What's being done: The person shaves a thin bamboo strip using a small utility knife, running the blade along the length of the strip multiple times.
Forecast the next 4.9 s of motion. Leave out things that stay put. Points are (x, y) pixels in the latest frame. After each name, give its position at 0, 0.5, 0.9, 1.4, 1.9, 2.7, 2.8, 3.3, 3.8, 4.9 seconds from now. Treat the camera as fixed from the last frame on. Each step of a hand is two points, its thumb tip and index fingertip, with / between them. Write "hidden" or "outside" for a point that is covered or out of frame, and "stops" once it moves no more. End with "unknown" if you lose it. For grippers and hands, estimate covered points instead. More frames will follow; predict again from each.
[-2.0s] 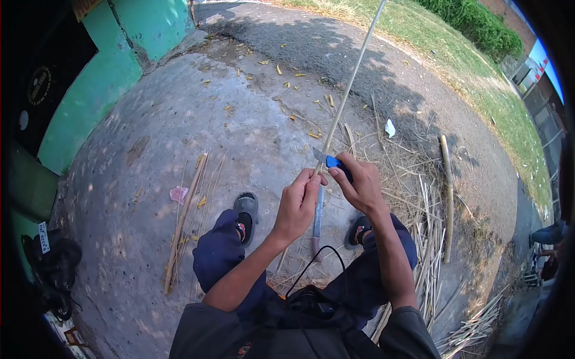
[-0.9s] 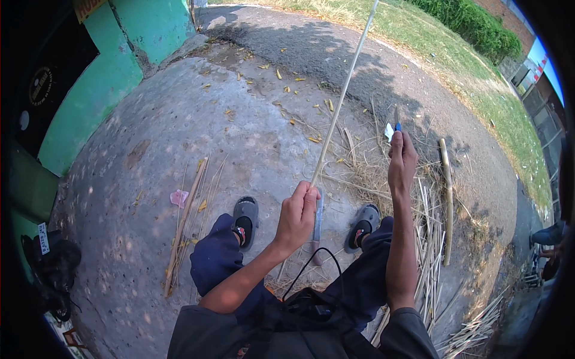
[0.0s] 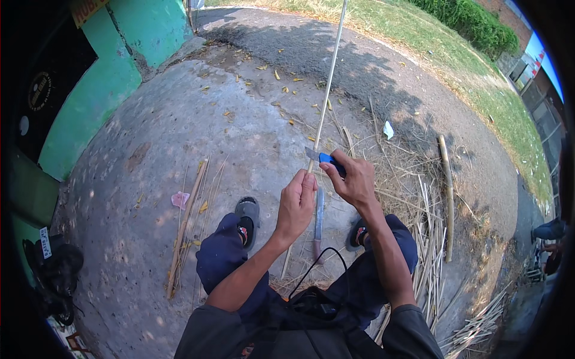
long thin bamboo strip: (320, 130) (332, 133) (341, 134) (349, 134) (351, 132) (351, 148) (344, 147) (319, 128) (310, 129) (304, 126)
blue utility knife: (325, 159) (348, 141) (354, 145) (348, 154) (353, 148) (421, 126) (392, 131) (320, 178) (320, 169) (310, 172)
left hand: (311, 174)/(313, 189) (316, 181)/(317, 196) (318, 186)/(319, 199) (323, 188)/(321, 198) (322, 196)/(319, 205) (304, 203)/(306, 216) (305, 199)/(310, 211) (296, 184)/(305, 199) (290, 185)/(298, 201) (286, 190)/(293, 206)
right hand: (322, 165)/(334, 165) (343, 144)/(353, 150) (348, 151)/(358, 152) (342, 161)/(353, 158) (347, 153)/(359, 153) (424, 128)/(412, 139) (393, 132)/(387, 143) (311, 188)/(321, 179) (311, 175)/(322, 172) (301, 180)/(314, 177)

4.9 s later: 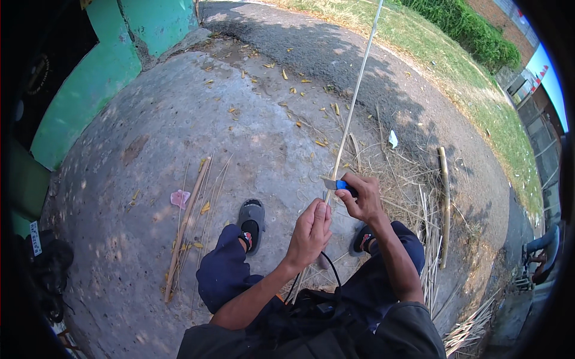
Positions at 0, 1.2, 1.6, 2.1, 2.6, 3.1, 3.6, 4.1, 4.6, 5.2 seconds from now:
long thin bamboo strip: (344, 139) (332, 137) (326, 135) (335, 131) (367, 165) (328, 153) (356, 153) (360, 145) (366, 140) (362, 137)
blue utility knife: (341, 185) (334, 182) (330, 178) (343, 161) (397, 127) (335, 174) (368, 150) (381, 165) (358, 186) (409, 159)
left hand: (322, 204)/(327, 219) (311, 203)/(317, 219) (307, 202)/(314, 218) (311, 205)/(317, 220) (331, 223)/(330, 235) (314, 200)/(318, 213) (335, 210)/(336, 221) (349, 203)/(348, 218) (351, 195)/(353, 211) (347, 197)/(347, 217)
right hand: (333, 193)/(345, 190) (325, 190)/(337, 187) (322, 184)/(335, 182) (334, 165)/(345, 167) (397, 124)/(393, 138) (330, 181)/(337, 176) (365, 154)/(369, 164) (379, 169)/(377, 174) (352, 193)/(362, 191) (409, 164)/(402, 168)

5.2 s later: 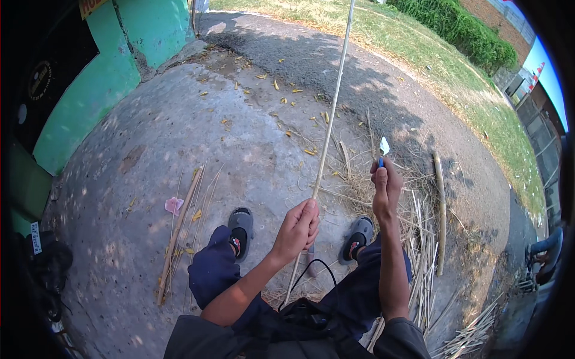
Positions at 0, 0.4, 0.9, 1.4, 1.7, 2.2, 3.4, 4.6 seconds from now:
blue utility knife: (381, 162) (333, 189) (352, 160) (333, 190) (332, 189) (326, 184) (333, 188) (368, 169)
right hand: (379, 166)/(375, 172) (327, 197)/(335, 191) (348, 164)/(354, 169) (327, 197)/(335, 191) (325, 196)/(335, 191) (319, 191)/(332, 187) (327, 195)/(336, 190) (362, 174)/(367, 172)

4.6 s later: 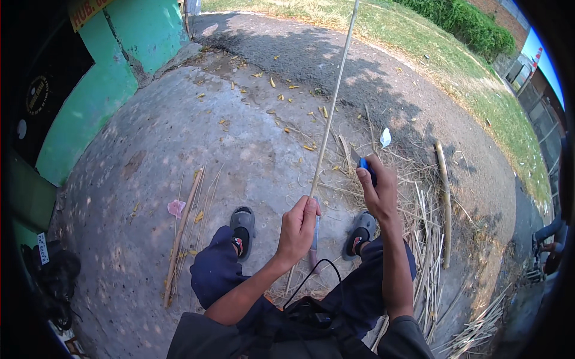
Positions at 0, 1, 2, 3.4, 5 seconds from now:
blue utility knife: (363, 163) (325, 174) (329, 187) (324, 177) (323, 176)
left hand: (312, 201)/(316, 216) (312, 194)/(310, 206) (315, 203)/(317, 220) (310, 193)/(314, 213) (307, 189)/(311, 207)
right hand: (357, 169)/(362, 167) (318, 180)/(330, 177) (325, 195)/(333, 187) (319, 184)/(329, 179) (319, 185)/(321, 169)

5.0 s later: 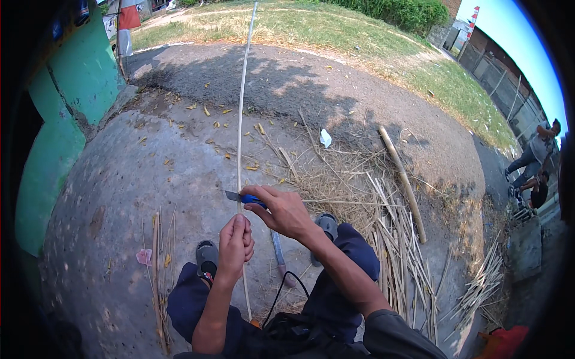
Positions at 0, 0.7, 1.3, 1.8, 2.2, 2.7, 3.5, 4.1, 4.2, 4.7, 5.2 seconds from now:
long thin bamboo strip: (239, 157) (242, 157) (247, 155) (257, 157) (256, 156) (254, 155) stops
blue utility knife: (249, 199) (251, 199) (251, 198) (266, 184) stops
right hand: (247, 208)/(246, 193) (249, 206)/(247, 193) (255, 198)/(249, 194) (271, 185)/(262, 182) (271, 185)/(269, 177) (269, 185)/(263, 173) (269, 185)/(261, 171) (269, 183)/(260, 162) (269, 185)/(259, 166) (271, 182)/(262, 161) (270, 183)/(259, 165)

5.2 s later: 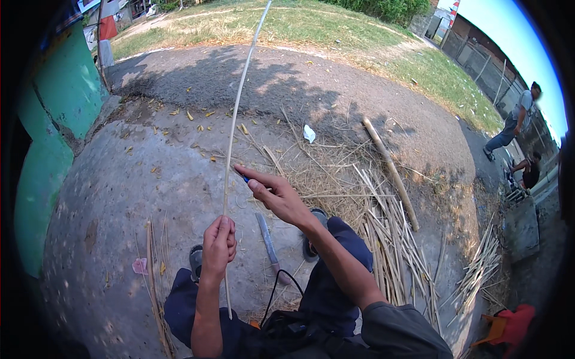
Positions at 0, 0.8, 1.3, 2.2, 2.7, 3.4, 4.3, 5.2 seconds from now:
long thin bamboo strip: (229, 155) (229, 156) (229, 155) (225, 154) (228, 155) (233, 158) (242, 153) (220, 160)
blue utility knife: (246, 180) (245, 180) (245, 180) (238, 201) (238, 202) (239, 199) (278, 146) (235, 204)
left hand: (225, 216)/(231, 232) (225, 217)/(230, 232) (223, 216)/(230, 232) (224, 216)/(236, 229) (227, 216)/(236, 229) (230, 217)/(239, 229) (234, 220)/(242, 235) (224, 221)/(236, 235)
right hand: (250, 182)/(238, 165) (249, 183)/(238, 166) (246, 185)/(240, 169) (234, 208)/(243, 200) (235, 211)/(244, 201) (236, 207)/(245, 198) (271, 152)/(276, 154) (231, 212)/(238, 202)

